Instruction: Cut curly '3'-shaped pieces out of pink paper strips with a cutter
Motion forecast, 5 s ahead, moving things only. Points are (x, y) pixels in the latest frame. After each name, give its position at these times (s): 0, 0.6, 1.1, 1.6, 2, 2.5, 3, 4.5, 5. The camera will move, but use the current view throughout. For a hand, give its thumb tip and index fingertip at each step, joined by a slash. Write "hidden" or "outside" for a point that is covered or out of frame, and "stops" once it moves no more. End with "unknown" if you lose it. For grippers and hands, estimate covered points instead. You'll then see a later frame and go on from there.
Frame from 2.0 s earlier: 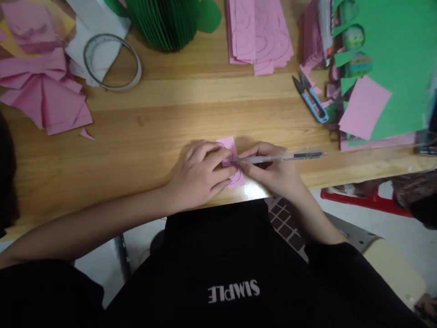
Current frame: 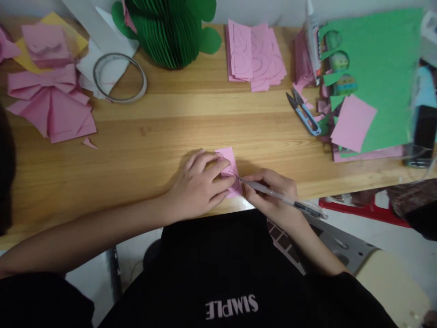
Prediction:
clear pen: (280, 196) (281, 200) (283, 205) (282, 205) (283, 208) (284, 196) (285, 199) (287, 197) (286, 204)
right hand: (248, 185)/(243, 184) (247, 187)/(245, 186) (249, 190)/(244, 191) (247, 186)/(243, 187) (249, 191)/(243, 193) (245, 185)/(243, 186) (246, 188)/(245, 190) (245, 187)/(245, 188) (243, 195)/(240, 196)

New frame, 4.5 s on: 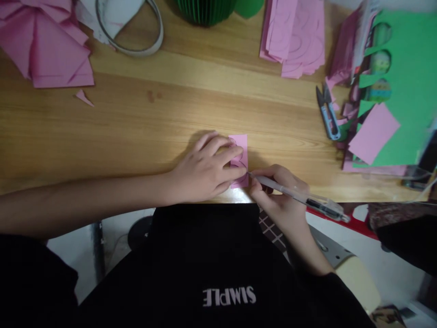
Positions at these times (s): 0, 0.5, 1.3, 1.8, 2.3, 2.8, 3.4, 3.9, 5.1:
clear pen: (298, 197) (295, 204) (299, 200) (282, 205) (283, 204) (297, 197) (291, 202) (308, 204) (271, 224)
left hand: (233, 176)/(240, 172) (232, 175)/(239, 173) (233, 175)/(239, 172) (233, 174)/(238, 172) (232, 175)/(236, 173) (233, 175)/(237, 174) (233, 175)/(237, 174) (231, 175)/(238, 174) (222, 175)/(230, 164)
right hand: (253, 179)/(253, 180) (250, 188)/(247, 188) (252, 186)/(250, 186) (242, 191)/(240, 193) (243, 190)/(241, 192) (253, 187)/(251, 187) (248, 188)/(245, 190) (259, 184)/(259, 180) (249, 187)/(244, 185)

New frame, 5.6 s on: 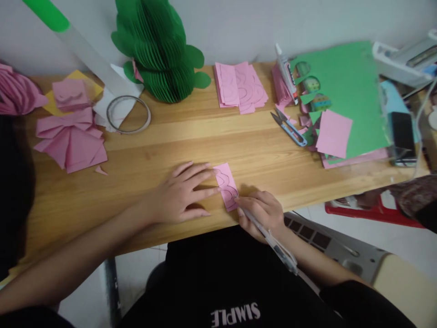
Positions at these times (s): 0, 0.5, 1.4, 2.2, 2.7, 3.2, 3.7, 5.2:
clear pen: (268, 237) (265, 190) (260, 190) (266, 186) (254, 183) (255, 184) (264, 188) (264, 200)
right hand: (240, 206)/(234, 206) (229, 186)/(225, 185) (225, 188)/(221, 190) (231, 184)/(227, 183) (223, 181)/(216, 179) (224, 181)/(218, 179) (229, 183)/(227, 186) (229, 198)/(230, 195)

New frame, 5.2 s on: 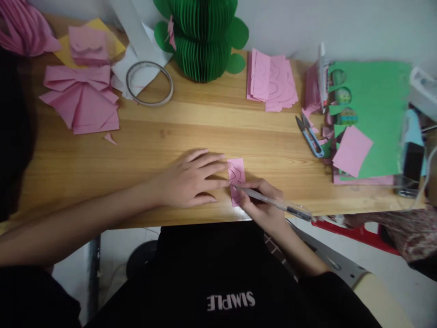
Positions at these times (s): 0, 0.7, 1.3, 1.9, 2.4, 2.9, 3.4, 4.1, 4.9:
clear pen: (274, 202) (285, 205) (287, 214) (283, 219) (279, 218) (279, 217) (278, 217) (280, 218) (290, 213)
right hand: (238, 193)/(240, 190) (242, 193)/(245, 195) (246, 198)/(249, 202) (243, 203)/(242, 204) (239, 203)/(237, 204) (240, 204)/(238, 204) (239, 204)/(238, 204) (239, 204)/(239, 204) (246, 199)/(248, 198)

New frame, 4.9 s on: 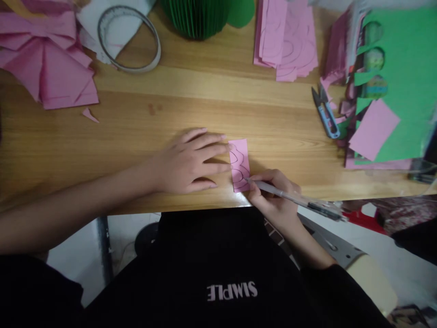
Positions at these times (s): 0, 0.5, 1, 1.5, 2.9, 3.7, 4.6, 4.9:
clear pen: (298, 200) (290, 195) (284, 191) (291, 187) (277, 226) (357, 109) hidden hidden
pink paper strip with traced curves: (240, 165) (239, 165) (238, 165) (239, 165) (241, 189) (321, 57) (310, 79) (303, 80)
left hand: (219, 181)/(227, 169) (219, 181)/(229, 169) (217, 182)/(229, 170) (218, 181)/(229, 168) (230, 212)/(232, 210) (210, 184)/(210, 187) unknown
right hand: (249, 184)/(250, 184) (247, 179)/(247, 179) (239, 179)/(237, 175) (244, 176)/(243, 173) (267, 207)/(266, 201) (346, 66)/(348, 70) unknown

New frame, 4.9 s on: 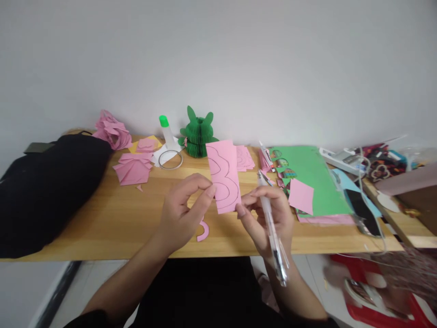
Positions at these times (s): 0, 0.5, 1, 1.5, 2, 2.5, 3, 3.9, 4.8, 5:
clear pen: (272, 230) (263, 170) (268, 191) (295, 220) (304, 213) (316, 220) (308, 231) (239, 251) (280, 219) (301, 177)
pink paper strip with traced curves: (223, 176) (245, 159) (243, 159) (243, 159) (243, 159) (243, 159) (243, 159) (243, 159) (243, 159) hidden
pink 3-shaped paper template: (203, 229) (202, 225) (202, 224) (206, 227) (206, 227) (206, 228) (204, 222) (205, 236) (197, 236) (197, 236)
blank pink paper square: (301, 196) (301, 196) (301, 196) (300, 198) (304, 190) (308, 195) (306, 195) (225, 224) (233, 221) (230, 176)
left hand: (210, 186)/(213, 201) (193, 232)/(197, 231) (195, 239)/(203, 238) (199, 243)/(206, 242) (199, 244)/(206, 242) (203, 242)/(204, 240) (201, 236)/(204, 238) (197, 254)/(201, 258) (234, 202)/(223, 214) (221, 157)/(211, 176)
right hand: (239, 206)/(253, 198) (248, 164)/(257, 163) (267, 183)/(270, 177) (294, 209)/(295, 203) (301, 196)/(302, 201) (305, 200)/(311, 210) (301, 208)/(297, 206) (220, 250)/(221, 229) (237, 200)/(253, 191) (257, 155)/(275, 151)

